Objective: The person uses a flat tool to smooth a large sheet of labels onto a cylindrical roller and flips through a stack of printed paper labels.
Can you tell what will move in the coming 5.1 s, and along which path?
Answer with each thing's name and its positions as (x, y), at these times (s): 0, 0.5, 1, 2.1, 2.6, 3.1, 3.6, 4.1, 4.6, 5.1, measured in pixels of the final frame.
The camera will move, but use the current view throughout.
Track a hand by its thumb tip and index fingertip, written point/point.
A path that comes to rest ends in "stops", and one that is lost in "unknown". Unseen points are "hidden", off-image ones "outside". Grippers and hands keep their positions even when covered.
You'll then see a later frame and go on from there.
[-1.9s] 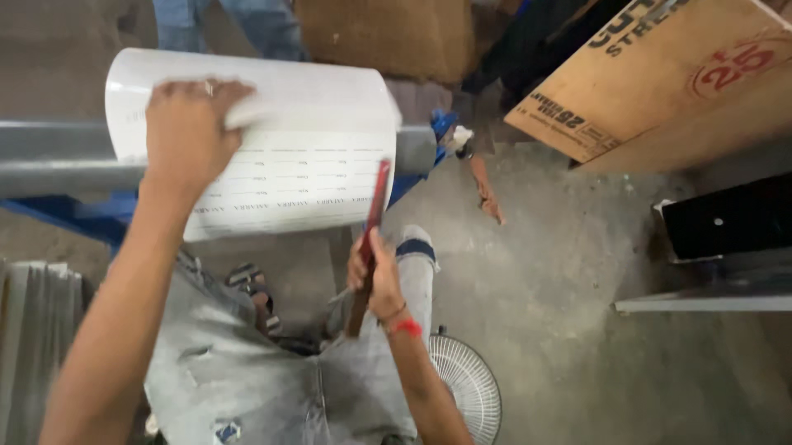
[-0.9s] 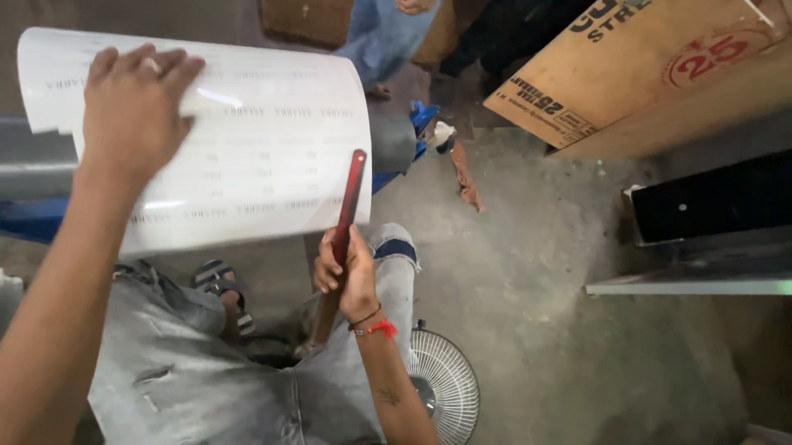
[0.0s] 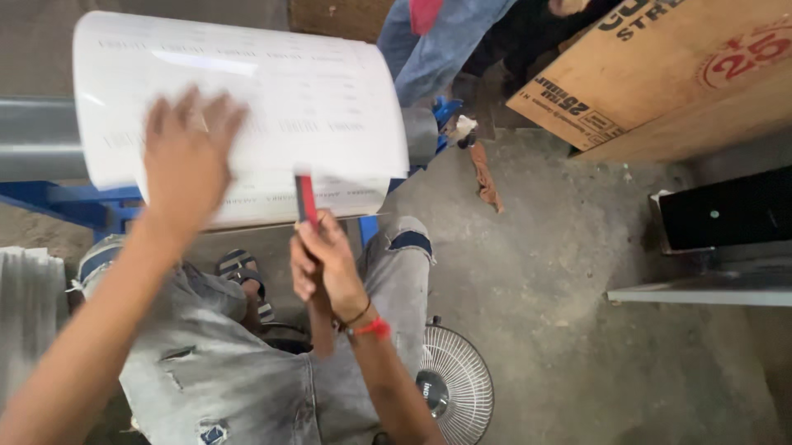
red flat blade tool with brown handle: (313, 253) (374, 211) (291, 233) (405, 208) (395, 254) (390, 266) (392, 268) (367, 306) (360, 307) (275, 307)
stack of printed label sheets: (241, 99) (234, 86) (247, 104) (232, 108) (235, 100) (249, 103) (262, 185) (242, 92) (221, 143) (245, 143)
roll of glossy printed label paper: (272, 198) (265, 184) (274, 202) (255, 212) (255, 212) (255, 212) (283, 282) (285, 184) (276, 250) (279, 245)
left hand: (235, 154)/(240, 96) (216, 124)/(223, 86) (230, 169)/(249, 115) (232, 163)/(235, 106) (231, 148)/(233, 95) (230, 138)/(232, 89) (270, 274)/(255, 215) (236, 100)/(231, 71) (226, 215)/(221, 151) (245, 208)/(251, 153)
right hand: (307, 226)/(303, 232) (378, 193)/(373, 191) (309, 202)/(297, 212) (402, 215)/(403, 215) (397, 254)/(402, 256) (388, 266)/(386, 284) (400, 265)/(381, 283) (383, 278)/(364, 294) (371, 286)/(354, 303) (285, 280)/(280, 291)

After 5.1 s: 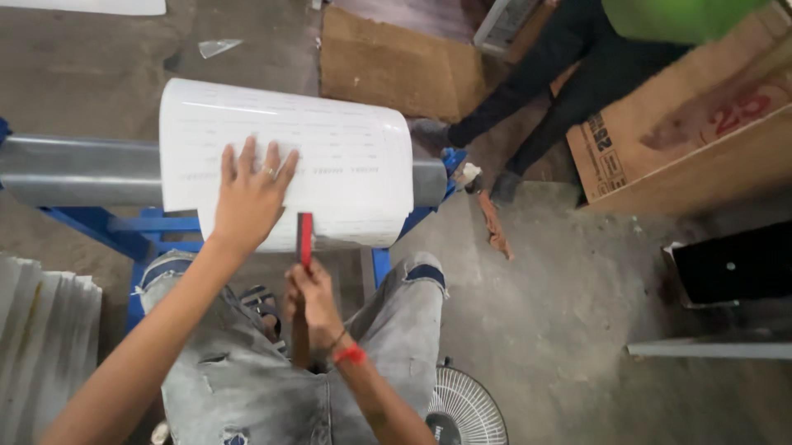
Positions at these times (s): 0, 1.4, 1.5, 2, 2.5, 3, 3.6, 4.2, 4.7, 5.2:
red flat blade tool with brown handle: (303, 284) (387, 240) (379, 234) (344, 255) (367, 284) (308, 282) (354, 282) (387, 229) (348, 266) (391, 249)
stack of printed label sheets: (287, 148) (278, 122) (277, 129) (261, 116) (259, 139) (269, 158) (258, 114) (275, 138) (286, 129) (268, 134)
roll of glossy printed label paper: (309, 229) (290, 198) (292, 211) (289, 197) (310, 225) (290, 243) (286, 190) (292, 214) (303, 205) (303, 211)
left hand: (283, 201)/(291, 155) (269, 148)/(275, 111) (275, 167)/(282, 124) (264, 143)/(263, 108) (253, 189)/(259, 143) (276, 223)/(274, 170) (257, 130)/(254, 100) (273, 174)/(275, 125) (270, 161)/(271, 121) (254, 153)/(261, 120)
right hand: (313, 262)/(308, 272) (388, 228)/(380, 235) (381, 220)/(367, 236) (345, 248)/(343, 262) (370, 272)/(363, 281) (316, 261)/(311, 273) (353, 269)/(348, 279) (381, 218)/(371, 231) (344, 257)/(342, 269) (390, 232)/(384, 240)

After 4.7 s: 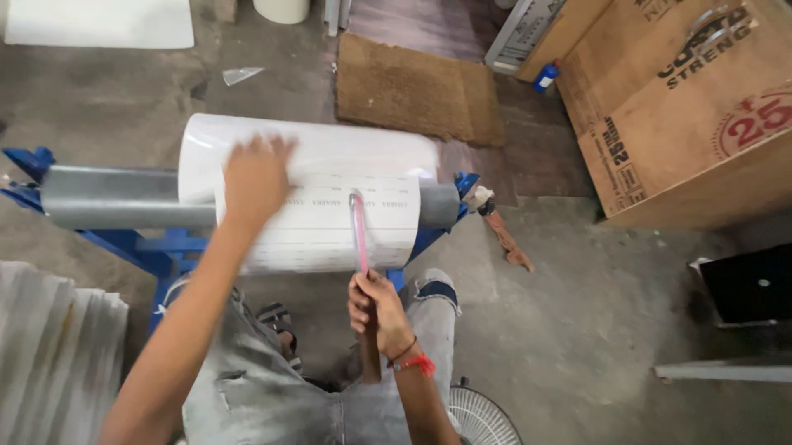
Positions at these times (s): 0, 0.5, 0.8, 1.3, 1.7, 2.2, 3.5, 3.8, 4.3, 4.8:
red flat blade tool with brown handle: (365, 284) (408, 267) (411, 239) (358, 270) (395, 274) (348, 281) (403, 252) (340, 278) (347, 276) (376, 278)
stack of printed label sheets: (307, 148) (289, 154) (301, 151) (274, 126) (286, 162) (297, 167) (294, 155) (295, 166) (290, 130) (281, 150)
roll of glossy printed label paper: (322, 222) (321, 229) (320, 224) (312, 205) (316, 234) (322, 248) (317, 226) (313, 241) (312, 203) (312, 223)
left hand: (291, 179)/(292, 141) (276, 172)/(284, 141) (293, 186)/(299, 144) (262, 148)/(269, 127) (268, 180)/(277, 146) (295, 223)/(299, 180) (279, 187)/(283, 147) (290, 215)/(297, 169) (292, 154)/(286, 130) (272, 181)/(270, 145)
right hand: (362, 276)/(359, 287) (407, 250)/(401, 258) (413, 228)/(407, 234) (355, 263)/(351, 275) (396, 254)/(389, 263) (347, 262)/(343, 274) (408, 238)/(401, 243) (344, 254)/(340, 267) (342, 273)/(338, 285) (375, 269)/(368, 278)

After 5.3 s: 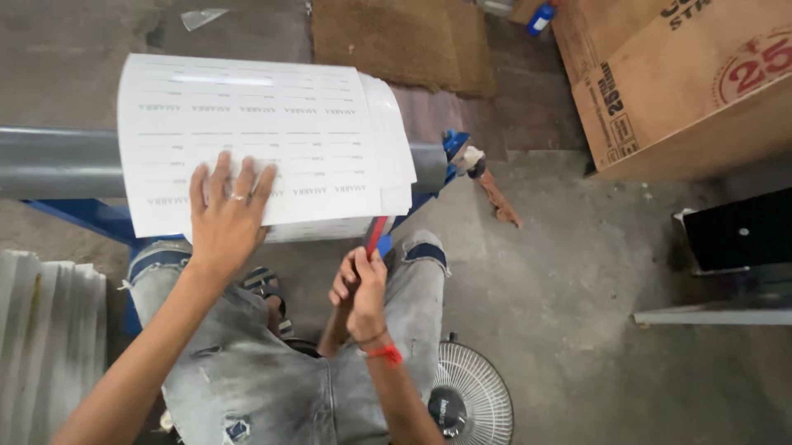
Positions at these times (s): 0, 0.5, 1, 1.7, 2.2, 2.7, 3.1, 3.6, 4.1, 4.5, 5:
red flat blade tool with brown handle: (359, 269) (276, 265) (324, 249) (373, 250) (347, 243) (353, 239) (386, 228) (345, 256) (338, 234) (372, 249) (382, 224)
stack of printed label sheets: (264, 142) (255, 136) (252, 100) (243, 85) (257, 129) (242, 73) (246, 113) (271, 127) (256, 113) (255, 101) (267, 111)
roll of glossy printed label paper: (309, 230) (302, 223) (284, 181) (290, 175) (290, 216) (284, 168) (292, 195) (296, 219) (292, 195) (293, 186) (284, 197)
left hand: (258, 213)/(266, 164) (259, 209)/(263, 152) (245, 140)/(244, 98) (231, 105)/(237, 80) (254, 188)/(261, 142) (238, 86)/(231, 69) (238, 148)/(235, 109) (268, 192)/(272, 146) (243, 129)/(243, 105) (256, 141)/(247, 98) (262, 143)/(260, 97)
right hand: (359, 244)/(352, 255) (275, 260)/(276, 276) (317, 252)/(320, 267) (371, 247)/(361, 251) (356, 212)/(342, 226) (347, 224)/(340, 233) (389, 212)/(382, 218) (339, 226)/(333, 234) (336, 219)/(333, 231) (371, 239)/(363, 250) (381, 205)/(373, 217)

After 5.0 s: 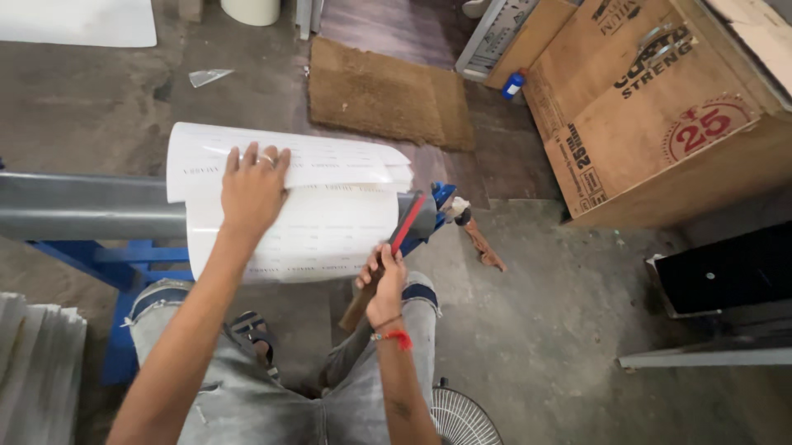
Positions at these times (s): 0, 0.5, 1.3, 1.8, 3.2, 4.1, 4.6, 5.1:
red flat blade tool with brown handle: (384, 262) (389, 258) (401, 281) (384, 329) (361, 306) (320, 293) (357, 291) (285, 318)
stack of printed label sheets: (287, 158) (283, 168) (285, 172) (280, 159) (266, 160) (267, 174) (268, 159) (273, 173)
roll of glossy printed label paper: (295, 235) (293, 246) (293, 246) (293, 246) (292, 239) (286, 255) (298, 225) (195, 162)
left hand: (280, 186)/(283, 146) (278, 218)/(286, 170) (279, 210)/(284, 166) (278, 200)/(283, 158) (261, 191)/(261, 154) (272, 212)/(264, 167) (268, 197)/(266, 158) (275, 224)/(275, 177)
right hand: (383, 245)/(375, 256) (384, 252)/(385, 266) (407, 274)/(415, 277) (392, 324)/(393, 330) (374, 294)/(361, 310) (323, 269)/(316, 282) (361, 291)/(352, 301) (298, 289)/(290, 300)

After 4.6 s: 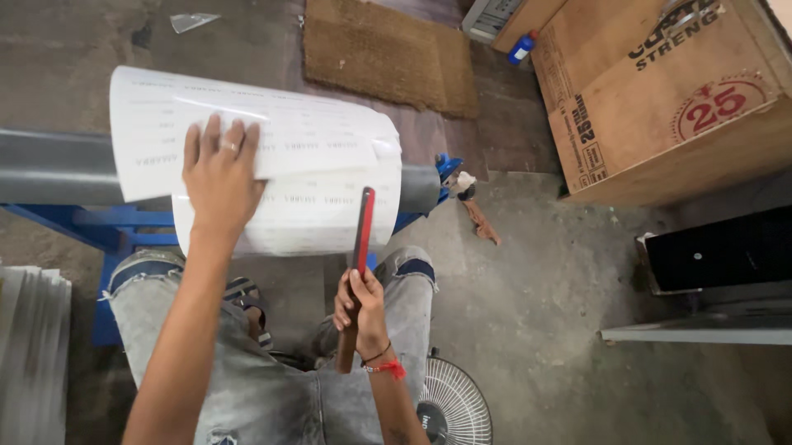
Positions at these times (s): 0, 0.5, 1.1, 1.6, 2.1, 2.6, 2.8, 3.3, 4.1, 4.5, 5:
red flat blade tool with brown handle: (355, 279) (277, 308) outside outside outside outside outside outside outside outside (356, 426)
stack of printed label sheets: (254, 130) (259, 146) (240, 187) (264, 221) (304, 237) (265, 257) (236, 289) (267, 272) (277, 280) (237, 283) (248, 268)
roll of glossy printed label paper: (291, 213) (164, 143) stops
left hand: (255, 172)/(251, 128) (264, 201)/(262, 150) (237, 283)/(249, 229) (270, 401)/(268, 336) (234, 299)/(190, 272) (121, 381)/(144, 349) (93, 378)/(104, 371) (114, 335)/(129, 319) (183, 322)/(139, 292) (177, 321)/(132, 289) (289, 358)/(295, 348)
right hand: (356, 272)/(347, 282) (290, 270)/(282, 282) (409, 307)/(384, 301) (380, 272)/(372, 257) (386, 298)/(379, 274) (281, 386)/(298, 352) (387, 331)/(362, 325) (454, 277)/(431, 255) (430, 385)/(453, 357) outside (379, 436)/(390, 394)

